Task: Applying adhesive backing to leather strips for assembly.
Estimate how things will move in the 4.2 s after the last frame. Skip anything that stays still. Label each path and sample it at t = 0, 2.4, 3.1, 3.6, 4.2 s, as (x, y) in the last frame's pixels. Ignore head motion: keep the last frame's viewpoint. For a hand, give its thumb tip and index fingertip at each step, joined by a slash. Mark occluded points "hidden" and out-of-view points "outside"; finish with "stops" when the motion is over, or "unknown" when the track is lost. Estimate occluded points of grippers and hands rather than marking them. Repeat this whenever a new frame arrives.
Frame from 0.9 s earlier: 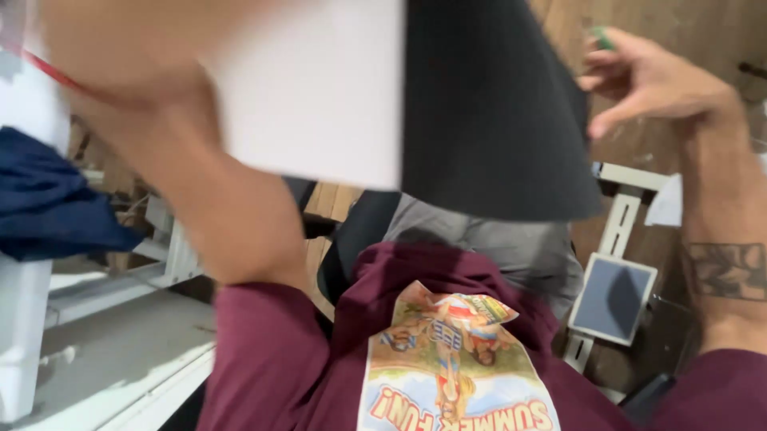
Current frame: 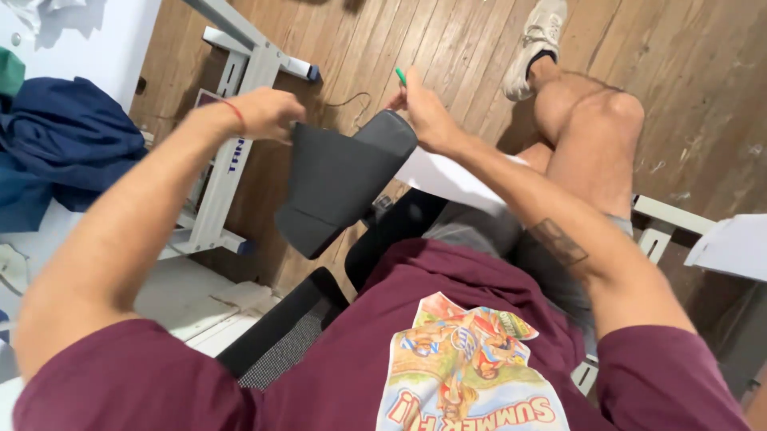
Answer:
black and white leather strip: (354, 168) (385, 185) stops
green-handled seam ripper: (401, 77) outside outside (701, 301) outside
left hand: (288, 142)/(300, 125) (643, 408)/outside outside outside outside
right hand: (390, 104)/(393, 99) (734, 244)/(753, 236) outside (698, 283)/(712, 294) outside

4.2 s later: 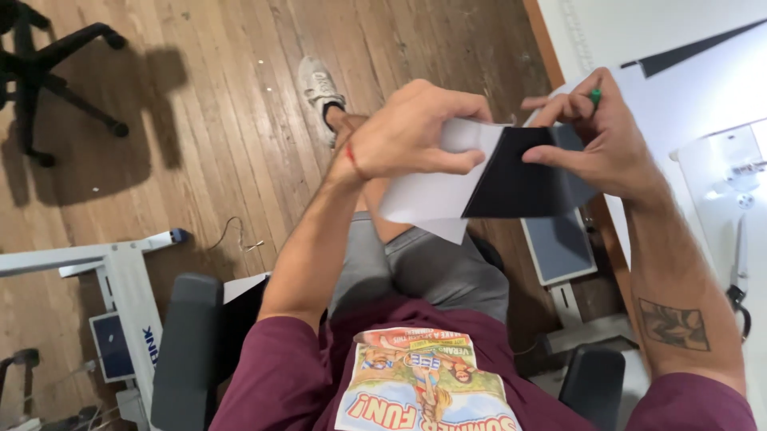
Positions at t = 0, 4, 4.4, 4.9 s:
black and white leather strip: (509, 174) (603, 240) (534, 273) (542, 276)
green-handled seam ripper: (594, 96) (557, 324) (472, 327) (459, 320)
left hand: (479, 155)/(480, 139) (750, 192)/(740, 185) (634, 235)/(653, 237) (605, 286)/(639, 257)
right hand: (529, 157)/(579, 116) (505, 309)/(534, 330) (460, 317)/(474, 337) (450, 319)/(463, 332)

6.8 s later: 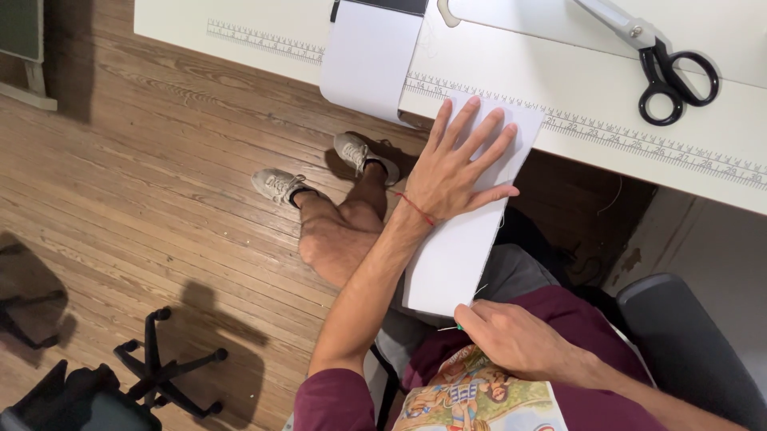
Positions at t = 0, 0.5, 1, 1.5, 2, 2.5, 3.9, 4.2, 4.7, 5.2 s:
black and white leather strip: (470, 227) (468, 226) (468, 227) (468, 226) (467, 227) (468, 227) (455, 246) (394, 280) (346, 364) outside
green-handled seam ripper: (459, 327) (460, 326) (460, 325) (460, 324) (460, 325) (460, 325) (549, 172) (507, 175) (520, 357) outside
left hand: (521, 194)/(515, 127) (519, 195)/(514, 129) (518, 194)/(514, 130) (518, 194)/(513, 129) (518, 193)/(512, 129) (518, 190)/(511, 129) (429, 289)/(425, 260) (356, 325)/(301, 324) (306, 424)/(300, 399) outside
right hand: (482, 327)/(476, 335) (480, 326)/(476, 332) (479, 322)/(476, 331) (479, 322)/(476, 331) (478, 322)/(476, 332) (479, 322)/(476, 332) (485, 233)/(534, 205) (450, 232)/(480, 180) (424, 351)/(486, 333) outside

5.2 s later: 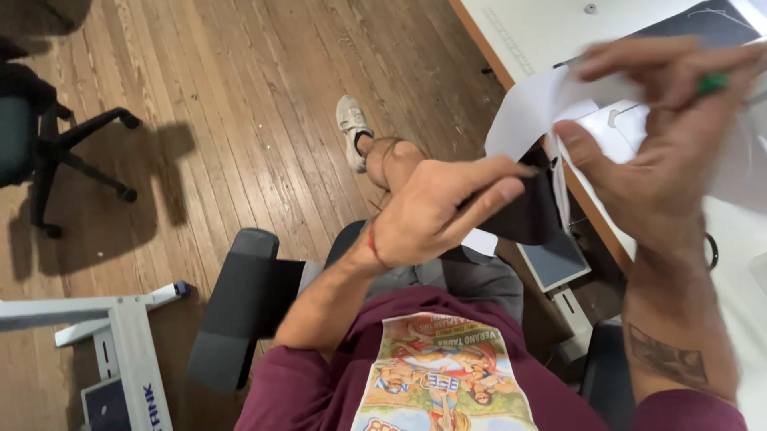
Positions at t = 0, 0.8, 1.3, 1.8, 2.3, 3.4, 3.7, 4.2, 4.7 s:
black and white leather strip: (539, 198) (425, 216) (361, 223) (280, 231) (336, 260) (429, 181) (405, 160) (352, 241) (341, 232)
green-handled seam ripper: (712, 83) (511, 142) (401, 122) (314, 141) (382, 167) hidden hidden (367, 177) (398, 177)
left hand: (509, 185)/(516, 181) (420, 203)/(418, 193) (340, 212)/(338, 213) (280, 225)/(275, 208) (331, 275)/(322, 267) (419, 218)/(423, 180) (394, 195)/(407, 169) (339, 260)/(342, 235) (334, 245)/(337, 238)
right hand: (562, 119)/(658, 91) (436, 186)/(489, 156) (367, 188)/(403, 146) (282, 209)/(305, 163) (350, 241)/(374, 190) (429, 175)/(431, 148) (408, 157)/(413, 145) (359, 222)/(374, 194) (366, 214)/(390, 193)

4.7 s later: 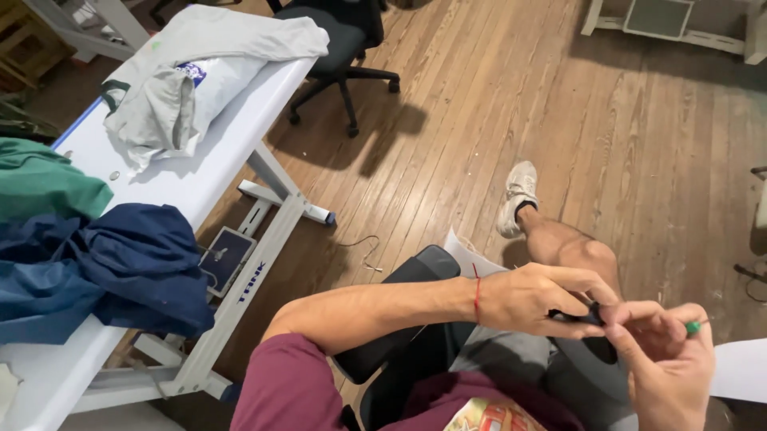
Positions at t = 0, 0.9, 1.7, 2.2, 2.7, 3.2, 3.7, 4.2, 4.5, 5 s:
black and white leather strip: (587, 323) (562, 345) (554, 323) (548, 322) (542, 323) (540, 312) (547, 303) (540, 301) (532, 296) (532, 295)
green-handled seam ripper: (693, 327) (629, 308) (609, 313) (579, 325) (570, 327) (564, 328) (557, 326) (548, 322) (545, 309) (543, 301)
left hand: (598, 336)/(596, 330) (563, 355)/(561, 344) (548, 312)/(532, 310) (549, 317)/(540, 316) (540, 318)/(528, 318) (537, 315)/(535, 311) (545, 309)/(527, 311) (542, 311)/(522, 314) (543, 310)/(526, 312) (544, 307)/(532, 310)
right hand: (613, 325)/(665, 332) (578, 325)/(615, 323) (612, 326)/(606, 332) (584, 328)/(590, 350) (564, 323)/(578, 354) (559, 324)/(567, 351) (547, 323)/(565, 352) (538, 323)/(563, 347) (549, 318)/(559, 321) (545, 309)/(553, 318)

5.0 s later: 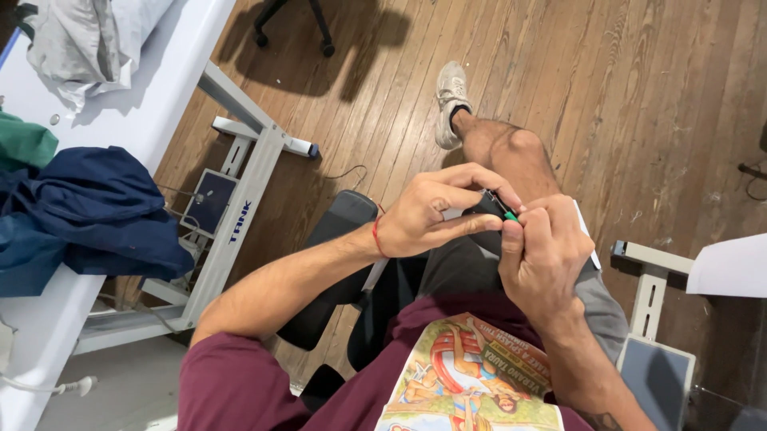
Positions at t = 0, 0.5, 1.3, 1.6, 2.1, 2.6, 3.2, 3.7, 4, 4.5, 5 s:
black and white leather strip: (491, 210) (498, 206) (500, 221) (494, 255) (500, 236) (497, 223) (502, 255) (495, 254) (484, 247) (488, 243) (488, 233)
green-handled seam ripper: (509, 215) (546, 211) (596, 198) (557, 192) (591, 228) (527, 219) (539, 235) (549, 249) (520, 237) stops
left hand: (503, 221)/(492, 225) (503, 213)/(491, 207) (497, 252)/(514, 243) (489, 274)/(477, 263) (498, 226)/(506, 211) (499, 232)/(499, 208) (504, 271)/(502, 253) (497, 242)/(495, 231) (491, 235)/(497, 223) (491, 242)/(500, 229) (500, 225)/(511, 216)
right hand: (509, 223)/(521, 232) (524, 212)/(538, 224) (519, 225)/(571, 213) (508, 232)/(546, 214) (579, 231)/(572, 230) (529, 225)/(527, 235) (523, 244)/(507, 249) (545, 257)/(545, 260) (515, 243)/(524, 257) (521, 247)/(523, 261) (520, 249)/(526, 267)

